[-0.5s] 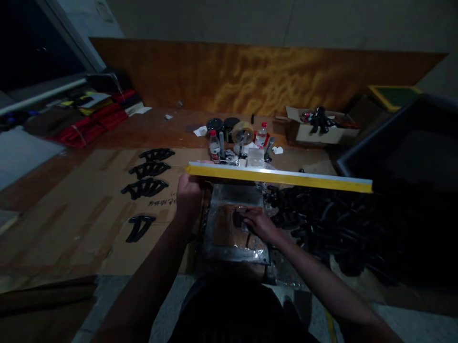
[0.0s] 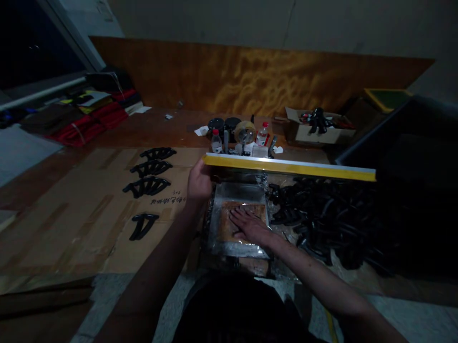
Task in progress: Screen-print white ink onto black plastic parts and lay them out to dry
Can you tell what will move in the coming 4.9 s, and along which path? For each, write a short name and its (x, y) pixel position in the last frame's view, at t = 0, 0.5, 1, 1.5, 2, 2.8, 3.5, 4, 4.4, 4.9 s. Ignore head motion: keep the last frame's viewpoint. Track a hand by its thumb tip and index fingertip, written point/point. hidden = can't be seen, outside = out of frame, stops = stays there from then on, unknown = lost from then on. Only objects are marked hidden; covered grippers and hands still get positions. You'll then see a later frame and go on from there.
aluminium printing screen with yellow edge: (276, 167) (259, 211) (254, 221) (254, 219) (254, 219) (262, 206) (250, 220) (251, 220) (272, 187) (277, 173)
ink-covered squeegee: (260, 152) (260, 152) (249, 187) (242, 195) (241, 209) (272, 167) (241, 219) (241, 214) (248, 156) (248, 156)
black plastic handle part: (242, 219) hidden hidden hidden hidden hidden hidden hidden (242, 213) (223, 221)
left hand: (212, 156)/(221, 161) (213, 206)/(219, 211) (219, 221)/(220, 225) (219, 220)/(222, 225) (219, 219)/(221, 224) (211, 197)/(219, 201) (220, 227)/(217, 219) (220, 227)/(217, 218) (206, 171)/(219, 172) unknown
right hand: (233, 233)/(228, 220) (287, 179)/(287, 172) (258, 193)/(259, 189) (250, 196)/(253, 196) (252, 215)/(244, 210) (267, 174)/(271, 172) (248, 224)/(245, 224) (247, 220)/(242, 216) (289, 171)/(288, 174) (232, 228)/(233, 229)

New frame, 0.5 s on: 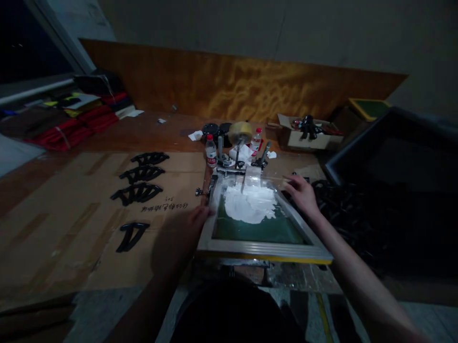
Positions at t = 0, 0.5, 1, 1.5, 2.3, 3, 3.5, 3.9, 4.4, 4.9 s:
aluminium printing screen with yellow edge: (254, 217) (250, 227) (249, 225) (250, 225) (257, 212) (245, 225) (246, 226) (267, 193) (271, 178) (271, 178)
ink-covered squeegee: (253, 179) (245, 193) (240, 201) (239, 216) (267, 172) (236, 226) (237, 221) (242, 162) stops
black plastic handle part: hidden hidden hidden hidden hidden hidden hidden (238, 220) (218, 229) (107, 235)
left hand: (208, 213)/(214, 219) (214, 228)/(215, 232) (214, 227)/(217, 233) (214, 226)/(216, 231) (206, 204)/(214, 208) (215, 234)/(211, 225) (215, 234)/(212, 224) (200, 178)/(214, 178) unknown
right hand: (281, 184)/(281, 177) (253, 198)/(254, 194) (245, 202)/(248, 201) (248, 221)/(240, 216) (262, 179)/(265, 178) (244, 230)/(240, 230) (242, 226)/(237, 222) (283, 176)/(282, 179) (228, 235)/(229, 235) (277, 222)/(279, 223)

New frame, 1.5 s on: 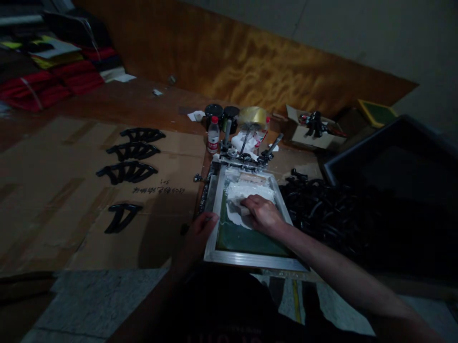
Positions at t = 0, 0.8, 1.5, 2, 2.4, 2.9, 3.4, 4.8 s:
aluminium printing screen with yellow edge: (252, 218) (263, 207) (244, 217) (246, 217) (276, 188) (279, 173) (279, 173) (247, 218)
ink-covered squeegee: (242, 209) (279, 167) (238, 217) (239, 213) (252, 152) stops
black plastic handle part: hidden hidden hidden hidden (246, 214) (219, 220) (94, 215) (121, 216)
left hand: (217, 217)/(217, 222) (214, 194)/(220, 199) (214, 224)/(209, 214) (215, 224)/(210, 213) (211, 165)/(223, 167) unknown
right hand: (251, 214)/(242, 208) (272, 174)/(274, 172) (244, 222)/(240, 222) (243, 218)/(238, 214) (289, 172)/(286, 174) (227, 225)/(228, 226) (273, 216)/(274, 216) (270, 186)/(275, 174)

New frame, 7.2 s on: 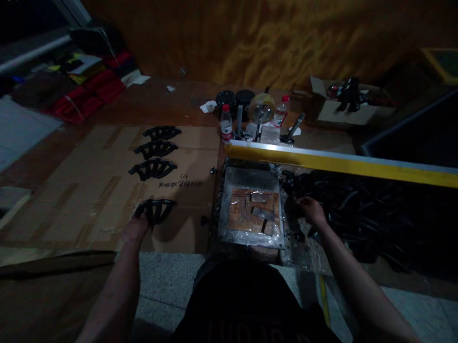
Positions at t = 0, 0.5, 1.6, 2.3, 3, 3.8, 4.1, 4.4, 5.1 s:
aluminium printing screen with yellow edge: (315, 160) (315, 160) (263, 207) (266, 208) (310, 154) hidden hidden hidden hidden
ink-covered squeegee: (270, 135) (270, 135) (254, 203) (261, 172) hidden hidden hidden hidden hidden
black plastic handle part: (296, 207) (252, 205) hidden hidden (248, 202) hidden hidden hidden hidden
fan-shaped bunch of black plastic parts: (159, 211) (159, 211) (159, 211) (159, 211) (159, 211) (148, 213) (150, 212) (150, 212) (148, 207)
right hand: (298, 202)/(296, 203) (261, 213)/(253, 205) (263, 204)/(258, 203) (270, 172)/(271, 158) (258, 206)/(257, 202) (169, 221)/(164, 215) (166, 218)/(163, 214) (167, 217)/(164, 215) (161, 217)/(158, 212)

